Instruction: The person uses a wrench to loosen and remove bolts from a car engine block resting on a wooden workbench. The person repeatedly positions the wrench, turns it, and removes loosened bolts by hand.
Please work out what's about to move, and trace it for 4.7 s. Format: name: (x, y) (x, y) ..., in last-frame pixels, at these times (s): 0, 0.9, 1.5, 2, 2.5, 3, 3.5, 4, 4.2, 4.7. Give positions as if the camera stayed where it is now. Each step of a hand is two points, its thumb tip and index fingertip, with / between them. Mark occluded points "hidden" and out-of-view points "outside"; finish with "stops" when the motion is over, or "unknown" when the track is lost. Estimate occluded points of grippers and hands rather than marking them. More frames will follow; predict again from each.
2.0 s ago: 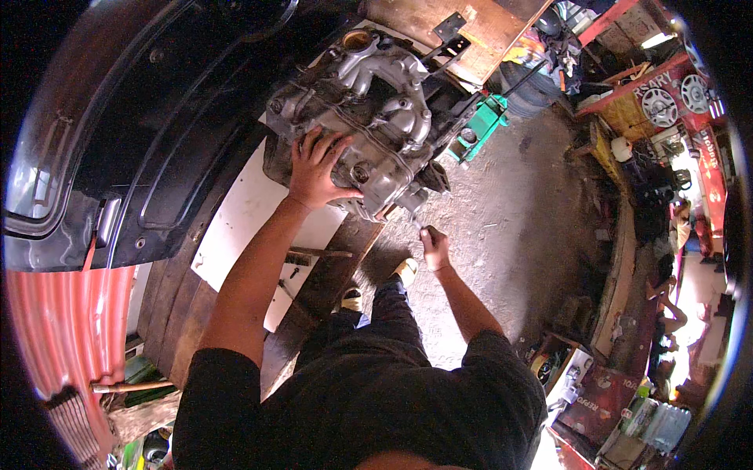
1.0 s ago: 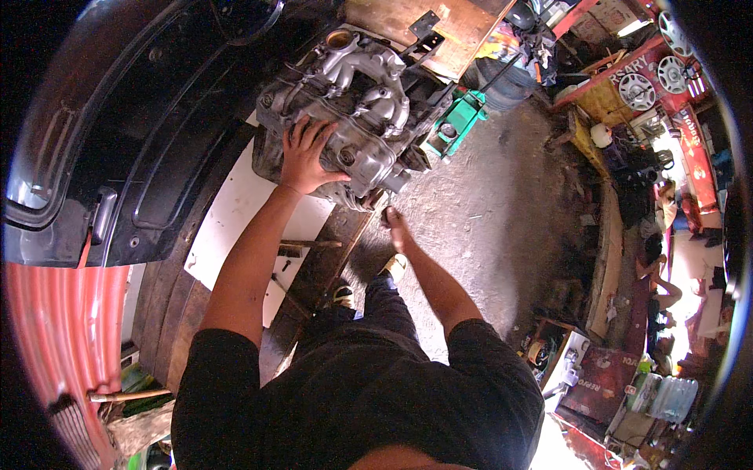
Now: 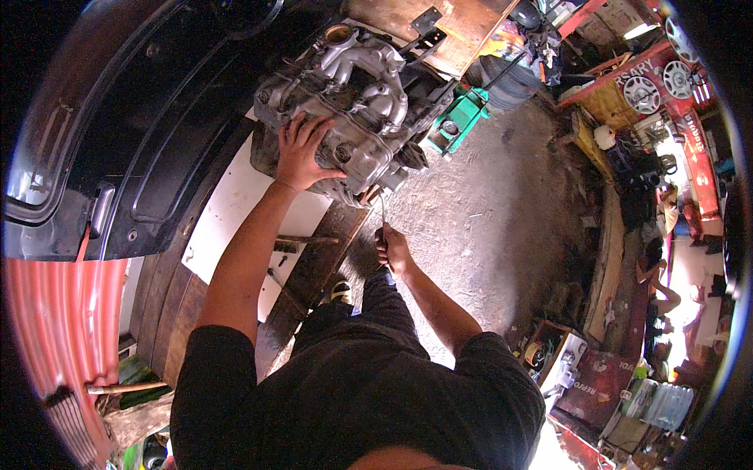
metal ratchet wrench: (384, 223) (380, 214) (416, 178) (413, 179) (386, 222) (386, 216) (370, 214) (407, 181) (413, 176) (414, 181)
right hand: (388, 222)/(380, 241) (380, 214)/(367, 223) (415, 183)/(421, 177) (408, 186)/(419, 180) (389, 227)/(390, 236) (389, 217)/(381, 229) (376, 210)/(361, 218) (408, 185)/(406, 177) (414, 179)/(416, 169) (410, 187)/(417, 181)

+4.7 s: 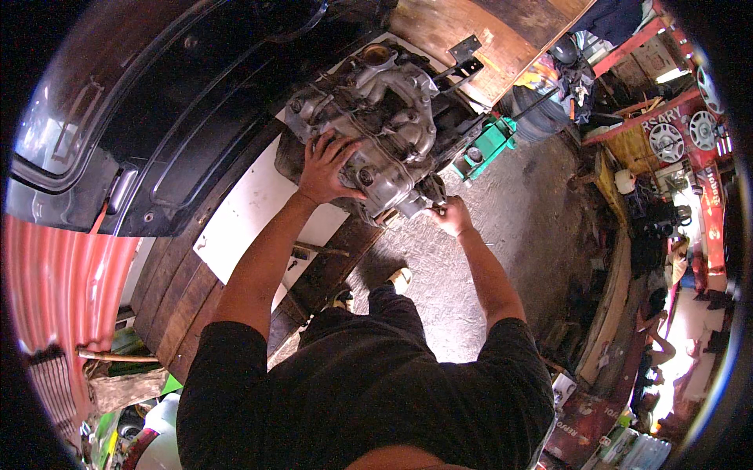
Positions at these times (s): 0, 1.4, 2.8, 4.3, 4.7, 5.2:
metal ratchet wrench: (431, 208) (397, 237) (433, 207) (418, 205) (419, 199) (408, 198)
left hand: (363, 198)/(358, 143) (368, 194)/(365, 140) (364, 197)/(361, 143) (358, 236)/(341, 221) (367, 228)/(359, 207) (364, 257)/(347, 245)
right hand: (426, 213)/(433, 208) (403, 229)/(392, 245) (427, 214)/(439, 208) (432, 206)/(426, 200) (429, 200)/(423, 193) (421, 195)/(412, 191)

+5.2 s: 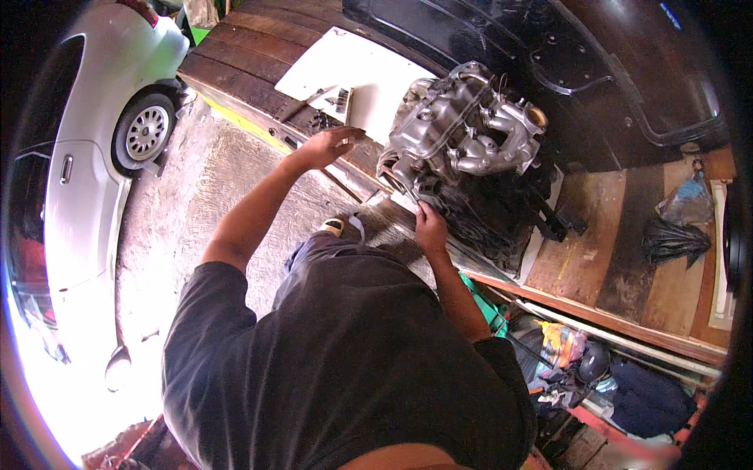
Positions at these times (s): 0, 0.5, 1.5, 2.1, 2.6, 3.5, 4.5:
metal ratchet wrench: (412, 197) (410, 197) (406, 201) (411, 202) (413, 200) (406, 205) (392, 195)
left hand: (350, 148)/(359, 132) (301, 174)/(301, 157) (327, 150)/(332, 133) (329, 148)/(333, 131) (339, 141)/(341, 123) (368, 136)/(380, 119) (376, 135)/(395, 122)
right hand: (418, 208)/(420, 201) (413, 204)/(414, 200) (409, 213)/(413, 215) (415, 216)/(418, 215) (418, 213)/(421, 210) (406, 213)/(407, 216) (389, 199)/(380, 211)

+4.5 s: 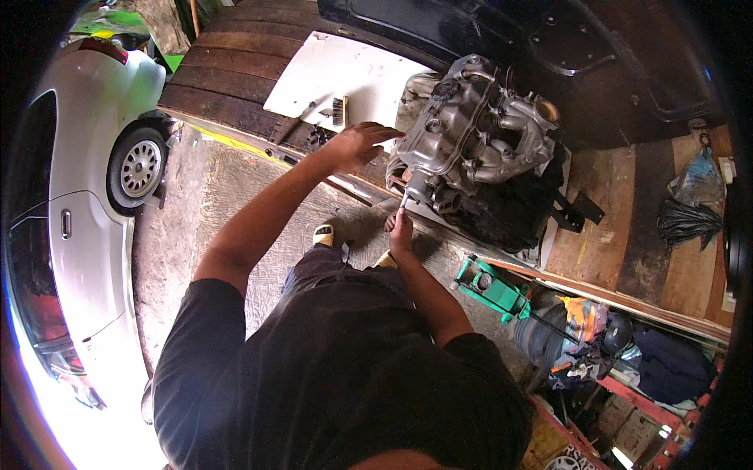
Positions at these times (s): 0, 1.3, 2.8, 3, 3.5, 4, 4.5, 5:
metal ratchet wrench: (404, 203) (424, 211) (419, 206) (414, 213) (394, 207) (398, 204) (402, 201) (422, 202)
left hand: (381, 151)/(399, 134) (377, 149)/(392, 129) (333, 149)/(342, 129) (333, 147)/(342, 125) (384, 147)/(399, 132) (392, 150)/(415, 140) (369, 150)/(383, 128) (343, 153)/(351, 133)
right hand: (402, 207)/(395, 221) (428, 226)/(428, 226) (423, 220)/(429, 215) (413, 231)/(418, 227) (393, 207)/(392, 208) (396, 205)/(394, 206) (400, 202)/(398, 200) (427, 211)/(432, 205)

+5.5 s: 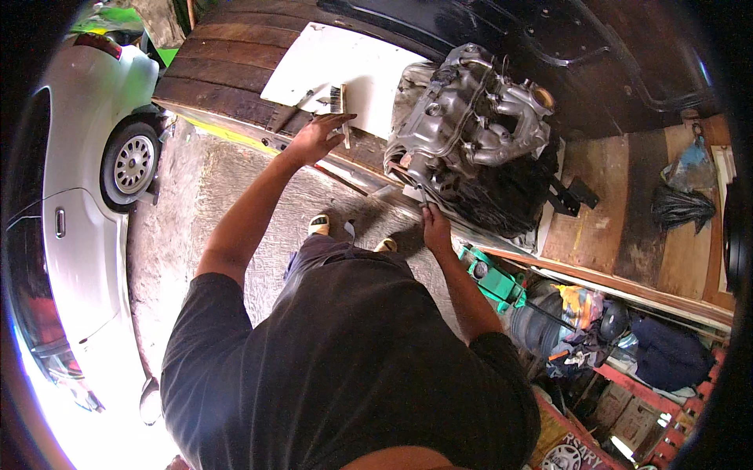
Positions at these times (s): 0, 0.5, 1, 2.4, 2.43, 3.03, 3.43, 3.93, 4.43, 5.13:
metal ratchet wrench: (421, 196) (405, 184) (419, 184) (402, 188) (402, 188) (418, 188) (417, 195) (402, 192) (405, 186) (430, 194)
left hand: (342, 137)/(352, 115) (345, 134)/(353, 112) (339, 132)/(347, 108) (344, 134)/(352, 112) (344, 134)/(352, 111) (339, 135)/(345, 114) (344, 137)/(351, 114) (339, 139)/(347, 115) (404, 126)/(415, 109) (416, 133)/(431, 117)
right hand: (423, 210)/(423, 209) (403, 190)/(399, 191) (425, 196)/(428, 189) (401, 188)/(396, 186) (401, 188)/(397, 186) (422, 197)/(427, 193) (416, 207)/(417, 206) (400, 193)/(395, 193) (402, 192)/(400, 191) (429, 205)/(433, 197)

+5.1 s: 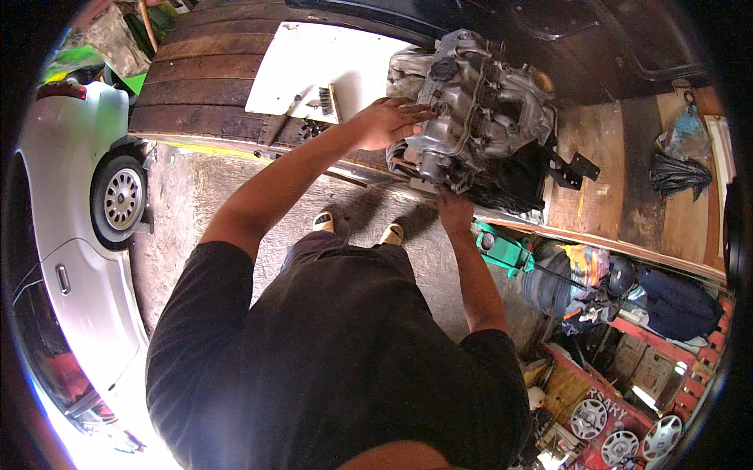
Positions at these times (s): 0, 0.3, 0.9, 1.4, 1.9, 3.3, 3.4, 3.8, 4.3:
metal ratchet wrench: (437, 183) (430, 198) (407, 177) (409, 177) (436, 189) (399, 200) (402, 199) (397, 189) (439, 199)
left hand: (422, 133)/(433, 111) (420, 133)/(431, 113) (391, 123)/(422, 108) (347, 130)/(360, 105) (371, 102)/(391, 85) (439, 134)/(461, 113) (441, 135)/(462, 114) (448, 141)/(471, 118) (444, 133)/(465, 112)
right hand: (437, 194)/(439, 186) (431, 212)/(434, 205) (407, 183)/(406, 185) (409, 184)/(408, 181) (435, 194)/(440, 195) (395, 197)/(393, 196) (398, 196)/(394, 195) (391, 186)/(397, 182) (438, 201)/(444, 199)

